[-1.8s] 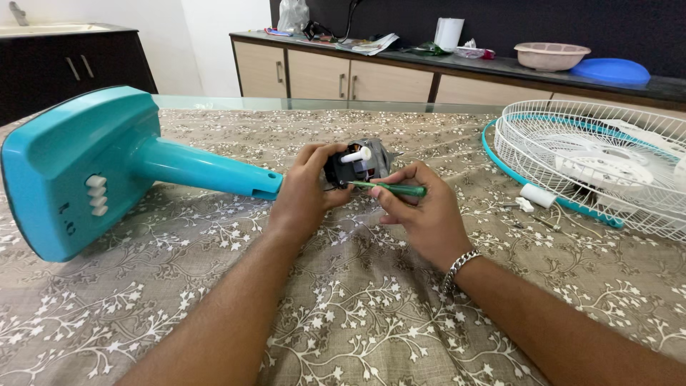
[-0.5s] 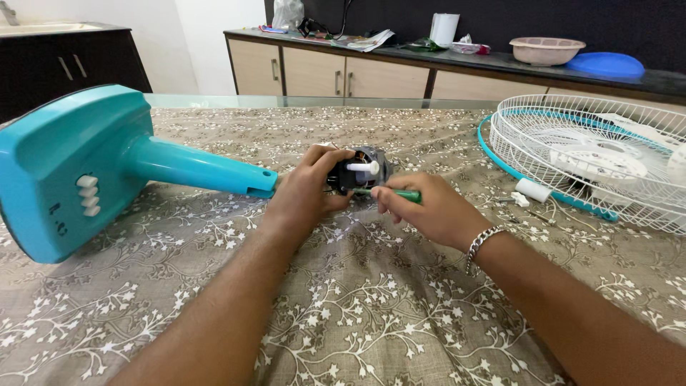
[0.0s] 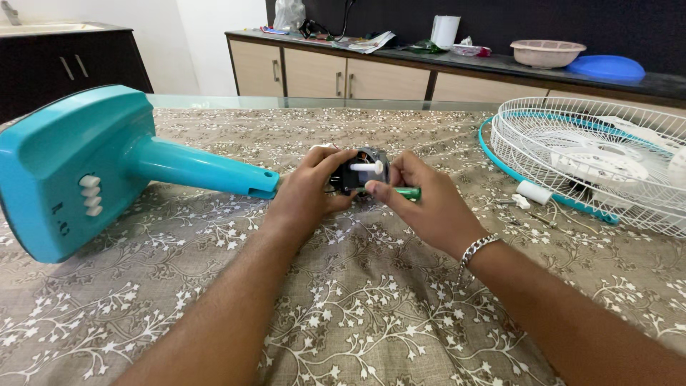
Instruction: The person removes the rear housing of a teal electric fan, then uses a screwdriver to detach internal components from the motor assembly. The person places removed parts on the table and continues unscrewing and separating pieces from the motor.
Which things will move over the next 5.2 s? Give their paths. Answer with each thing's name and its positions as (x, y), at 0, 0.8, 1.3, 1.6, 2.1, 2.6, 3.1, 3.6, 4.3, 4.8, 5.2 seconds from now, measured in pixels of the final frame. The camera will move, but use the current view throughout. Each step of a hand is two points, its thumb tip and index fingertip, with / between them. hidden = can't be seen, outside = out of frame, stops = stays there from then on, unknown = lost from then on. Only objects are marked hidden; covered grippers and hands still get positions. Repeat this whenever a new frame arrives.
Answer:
green screwdriver: (388, 192) (391, 183) (385, 182) (387, 189) (388, 184) (387, 183) (387, 187) (392, 192) (388, 185) (393, 187) (390, 174)
left hand: (353, 199)/(354, 151) (360, 201)/(340, 150) (357, 202)/(339, 149) (357, 199)/(340, 147) (357, 200)/(340, 148) (356, 195)/(351, 183) (357, 200)/(354, 178) (354, 202)/(355, 176) (357, 204)/(357, 179) (355, 195)/(353, 185) (352, 193)/(350, 184)
right hand: (375, 189)/(395, 192) (381, 188)/(398, 170) (386, 192)/(385, 179) (381, 197)/(387, 182) (385, 186)/(382, 179) (389, 171)/(395, 174) (400, 169)/(404, 211) (386, 200)/(394, 200) (382, 194)/(390, 186) (390, 184)/(392, 179) (403, 160)/(392, 203)

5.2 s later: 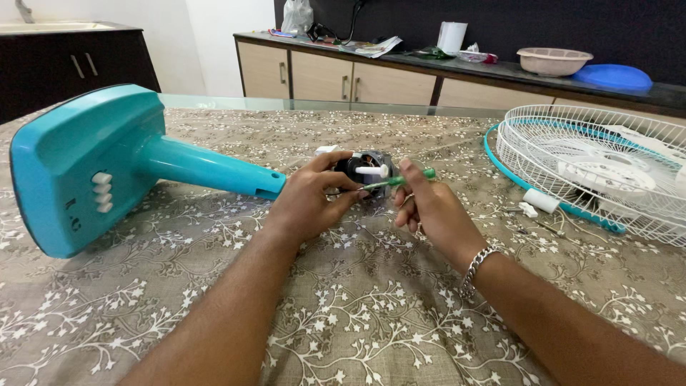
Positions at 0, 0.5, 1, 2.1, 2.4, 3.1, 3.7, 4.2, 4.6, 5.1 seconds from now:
green screwdriver: (398, 180) (397, 190) (378, 205) (390, 209) (391, 207) (400, 192) (394, 191) (398, 154) (397, 149) (382, 167)
left hand: (360, 198)/(358, 189) (360, 208)/(361, 182) (366, 206)/(367, 178) (355, 209)/(355, 159) (355, 207)/(355, 159) (360, 212)/(358, 157) (367, 208)/(365, 157) (372, 203)/(358, 154) (373, 186)/(345, 149) (368, 192)/(342, 154)
right hand: (412, 167)/(399, 209) (404, 183)/(395, 205) (377, 218)/(388, 214) (397, 199)/(400, 232) (399, 198)/(403, 226) (394, 186)/(397, 195) (378, 196)/(397, 177) (396, 157)/(399, 151) (389, 149)/(390, 141) (369, 168)/(373, 166)

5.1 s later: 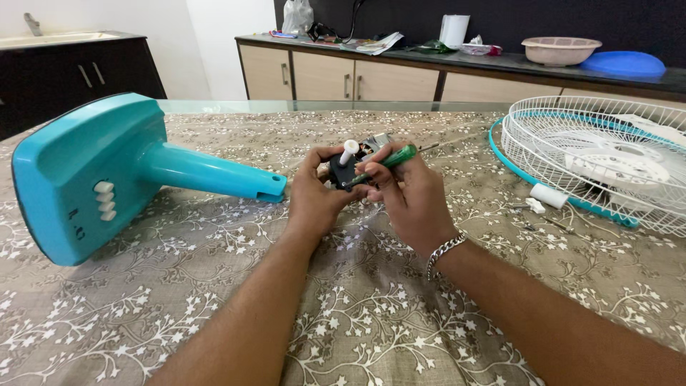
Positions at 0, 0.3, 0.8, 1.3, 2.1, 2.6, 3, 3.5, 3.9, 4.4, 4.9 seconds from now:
black and grey fan motor assembly: (355, 164) (352, 166) (350, 168) (349, 168) (350, 168) (350, 170) (351, 170) (350, 169) (351, 169) (359, 167) (363, 176)
green screwdriver: (383, 165) (382, 165) (362, 157) (362, 164) (369, 162) (364, 160) (363, 159) (365, 164) (372, 165) (412, 147) (407, 177)
left hand: (370, 191)/(343, 153) (371, 193)/(344, 153) (368, 192)/(342, 153) (370, 191)/(341, 153) (368, 191)/(342, 153) (372, 192)/(343, 154) (372, 191)/(344, 155) (372, 191)/(344, 154) (369, 191)/(344, 153) (377, 194)/(346, 155) (374, 203)/(361, 154)
right hand: (370, 167)/(374, 165) (369, 166)/(373, 162) (350, 169)/(354, 125) (363, 160)/(360, 138) (371, 158)/(364, 116) (365, 160)/(356, 123) (364, 166)/(358, 129) (366, 166)/(364, 136) (372, 164)/(367, 125) (409, 135)/(418, 110) (379, 183)/(381, 171)

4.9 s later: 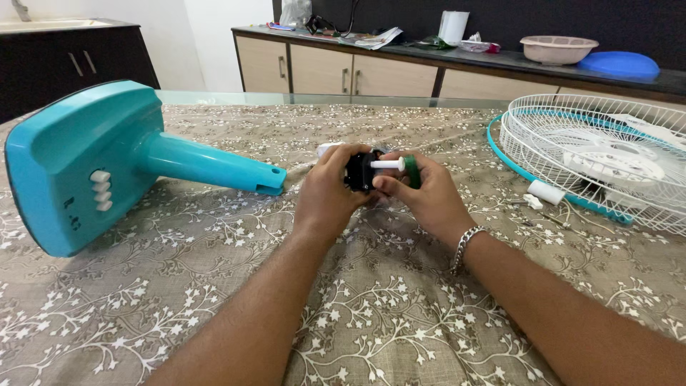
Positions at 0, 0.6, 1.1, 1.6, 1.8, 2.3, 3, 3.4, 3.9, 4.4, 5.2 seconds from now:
green screwdriver: (411, 173) (411, 173) (411, 175) (409, 175) (410, 175) (409, 174) (426, 155) (409, 163) (402, 166) (397, 165) (391, 163)
left hand: (376, 198)/(364, 148) (372, 199)/(374, 147) (370, 205)/(375, 150) (368, 205)/(373, 150) (368, 203)/(374, 149) (373, 205)/(380, 146) (367, 202)/(365, 158) (368, 195)/(361, 152) (365, 181)/(350, 143) stops
right hand: (382, 178)/(383, 166) (374, 189)/(388, 178) (368, 194)/(383, 184) (370, 196)/(389, 181) (367, 193)/(380, 182) (388, 182)/(378, 181) (461, 134)/(435, 148) (411, 160)/(408, 154) (402, 164)/(402, 159) (391, 171)/(402, 139) (392, 164)/(399, 130)

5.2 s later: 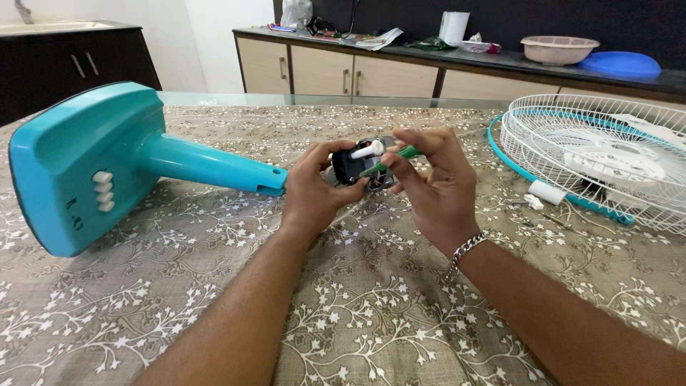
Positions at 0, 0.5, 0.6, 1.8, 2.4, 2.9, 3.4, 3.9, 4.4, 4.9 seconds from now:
green screwdriver: (389, 162) (390, 158) (389, 163) (397, 183) (396, 187) (392, 188) (389, 186) (390, 185) (408, 168) (403, 155)
left hand: (364, 183)/(352, 145) (364, 184)/(350, 146) (365, 184)/(351, 146) (367, 196)/(366, 150) (365, 200)/(371, 150) (367, 204)/(376, 154) (367, 202)/(376, 148) (369, 201)/(376, 147) (359, 192)/(354, 152) (365, 175)/(349, 136)
right hand: (390, 163)/(397, 129) (397, 159)/(404, 128) (395, 164)/(398, 136) (370, 185)/(376, 197) (369, 191)/(372, 196) (374, 189)/(368, 192) (373, 190)/(369, 185) (377, 194)/(374, 189) (422, 141)/(408, 167) (401, 151)/(410, 143)

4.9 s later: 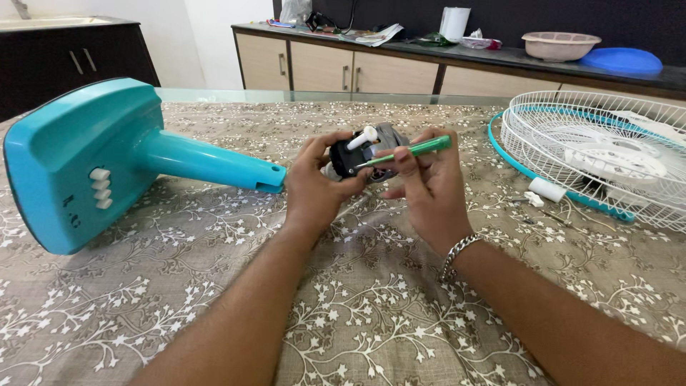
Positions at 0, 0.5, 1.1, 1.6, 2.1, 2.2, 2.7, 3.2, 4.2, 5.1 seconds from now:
black and grey fan motor assembly: (362, 153) (372, 161) (371, 161) (367, 159) (366, 158) (366, 160) (362, 160) (363, 158) (349, 162) (354, 162)
green screwdriver: (404, 153) (414, 159) (409, 158) (409, 160) (406, 155) (404, 155) (391, 154) (394, 156) (397, 183) (381, 218)
left hand: (365, 174)/(349, 134) (377, 183)/(364, 141) (377, 185)/(362, 143) (375, 179)/(358, 140) (374, 180)/(357, 140) (374, 181)/(356, 140) (371, 177)/(353, 140) (373, 180)/(355, 140) (366, 188)/(350, 138) (358, 184)/(368, 145)
right hand: (402, 149)/(411, 141) (406, 150)/(421, 143) (399, 154)/(421, 144) (400, 155)/(421, 147) (388, 160)/(420, 137) (384, 162)/(416, 132) (398, 154)/(399, 110) (388, 161)/(396, 118) (397, 191)/(395, 186) (370, 196)/(358, 201)

